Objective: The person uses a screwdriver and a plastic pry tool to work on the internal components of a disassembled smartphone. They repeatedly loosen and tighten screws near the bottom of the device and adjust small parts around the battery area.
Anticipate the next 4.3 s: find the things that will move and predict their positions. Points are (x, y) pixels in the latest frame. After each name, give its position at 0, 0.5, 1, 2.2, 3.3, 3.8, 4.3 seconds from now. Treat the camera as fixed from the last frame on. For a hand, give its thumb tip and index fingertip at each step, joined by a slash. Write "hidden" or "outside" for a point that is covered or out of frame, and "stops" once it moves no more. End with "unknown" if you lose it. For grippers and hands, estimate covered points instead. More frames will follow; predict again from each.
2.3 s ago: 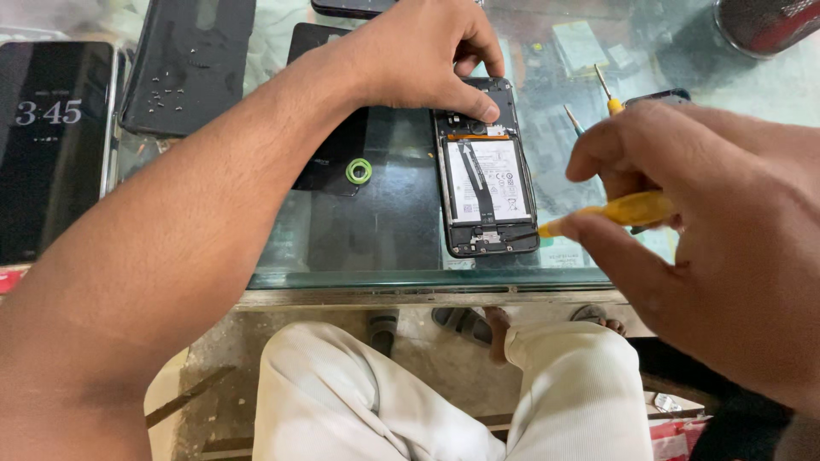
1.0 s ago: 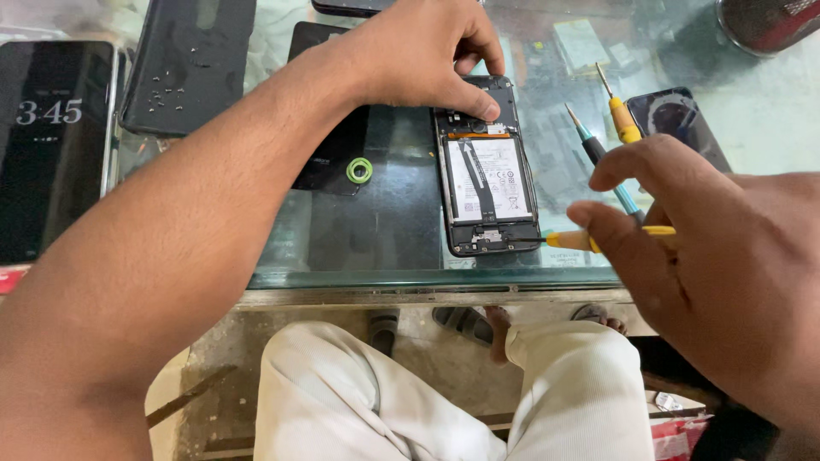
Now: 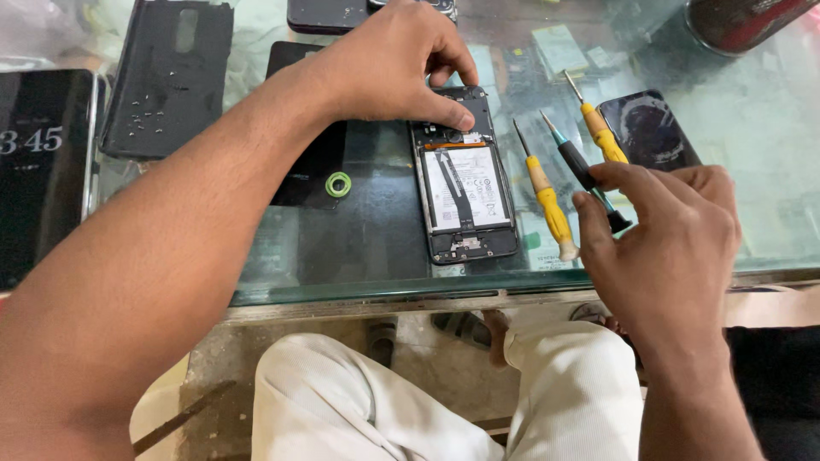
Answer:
teal and black precision screwdriver: (582, 172) (666, 227) (604, 248) (602, 247) (559, 203) stops
right hand: (586, 200)/(595, 173) (666, 239)/(687, 209) (610, 249)/(634, 226) (610, 251)/(631, 225) (540, 194)/(579, 162) (537, 195)/(569, 164) (549, 202)/(581, 177)

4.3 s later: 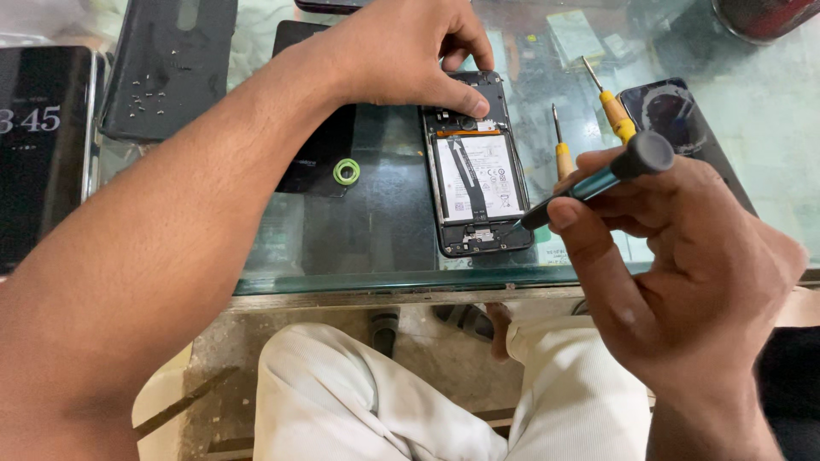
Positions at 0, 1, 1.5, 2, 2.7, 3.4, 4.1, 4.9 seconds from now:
yellow screwdriver with cream cap and dark shaft: (564, 166) (550, 189) (656, 210) (611, 201) (586, 196) (563, 182) (571, 186) (575, 181)
teal and black precision screwdriver: (577, 195) (594, 181) stops
right hand: (566, 194)/(601, 169) (565, 246)/(583, 226) (727, 218)/(755, 169) (666, 191)/(720, 143) (552, 201)/(645, 133) (545, 191)/(639, 102) (514, 221)/(636, 103) (548, 202)/(661, 126)

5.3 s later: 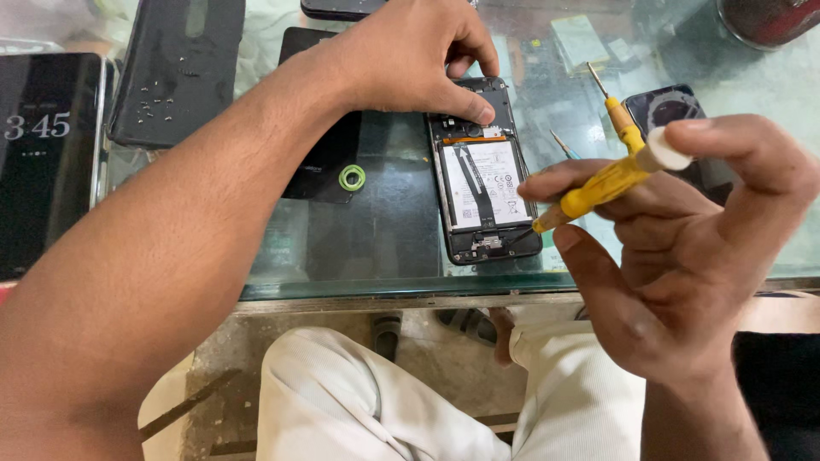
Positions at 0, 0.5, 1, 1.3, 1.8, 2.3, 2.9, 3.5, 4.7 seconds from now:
yellow screwdriver with cream cap and dark shaft: (587, 196) (618, 202) (608, 222) (609, 231) (709, 255) (559, 208) stops
teal and black precision screwdriver: (568, 152) (568, 152) (568, 152) (568, 152) (568, 152) (568, 152) (688, 258) (570, 323) (570, 321)
right hand: (558, 225)/(687, 127) (574, 208)/(622, 173) (604, 215)/(583, 186) (600, 233)/(579, 185) (645, 255)/(637, 226) (557, 225)/(567, 213) (664, 296)/(689, 268) (571, 334)/(595, 322) (573, 330)/(596, 320)

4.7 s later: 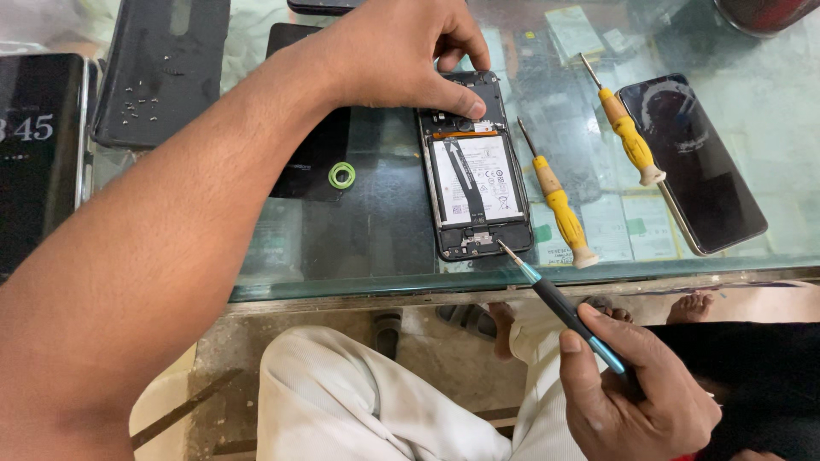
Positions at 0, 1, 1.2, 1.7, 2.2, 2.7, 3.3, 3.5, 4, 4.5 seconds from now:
teal and black precision screwdriver: (566, 315) (565, 315) (567, 315) (588, 325) (581, 321) (581, 321) (581, 322) (584, 330) (556, 323) (629, 241)
right hand: (571, 324)/(593, 313) (564, 330)/(588, 314) (572, 326)/(595, 312) (581, 325)/(606, 311) (570, 322)/(595, 306) (575, 328)/(596, 307) (576, 331)/(597, 309) (580, 331)/(600, 311) (562, 331)/(576, 307) (617, 254)/(640, 230)

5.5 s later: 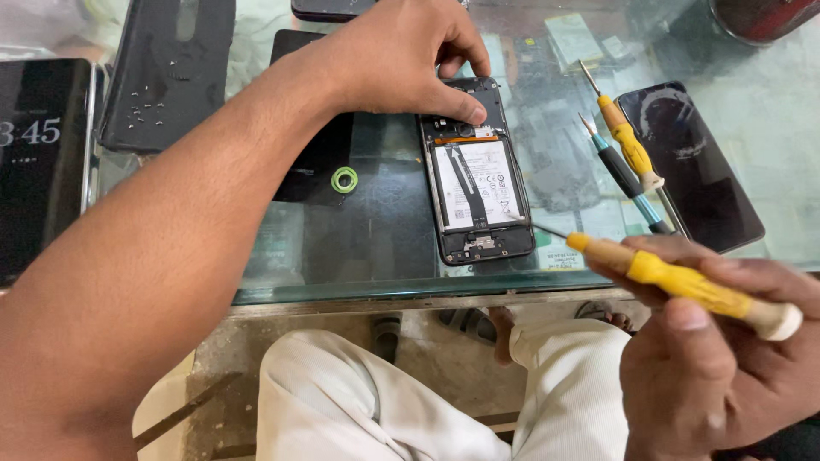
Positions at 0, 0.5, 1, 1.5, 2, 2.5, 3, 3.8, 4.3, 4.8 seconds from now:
yellow screwdriver with cream cap and dark shaft: (648, 269) (622, 281) (616, 217) (593, 194) (542, 224) (596, 188) (594, 188) (560, 205) (573, 204) (551, 222)
right hand: (689, 289)/(713, 272) (664, 293)/(690, 289) (608, 218)/(639, 193) (538, 208)/(555, 159) (553, 244)/(492, 219) (548, 193)/(576, 183) (540, 185)/(585, 164) (526, 237)/(520, 167) (549, 234)/(514, 173) (525, 217)/(546, 140)

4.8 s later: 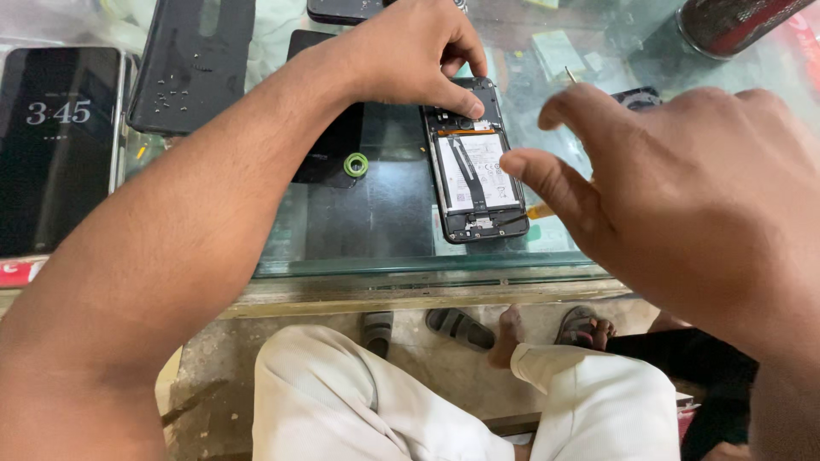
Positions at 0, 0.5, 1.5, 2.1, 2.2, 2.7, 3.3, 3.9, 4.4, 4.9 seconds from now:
yellow screwdriver with cream cap and dark shaft: (543, 210) (622, 232) (550, 177) stops
teal and black precision screwdriver: (602, 161) (602, 161) (599, 165) (566, 313) (560, 319) (532, 317) (533, 314) stops
right hand: (521, 203)/(539, 134) (595, 241)/(584, 208) (600, 187)/(616, 168) (560, 317)/(584, 304) (553, 324)/(578, 317) (525, 321)/(555, 319) (532, 317)/(550, 315) stops

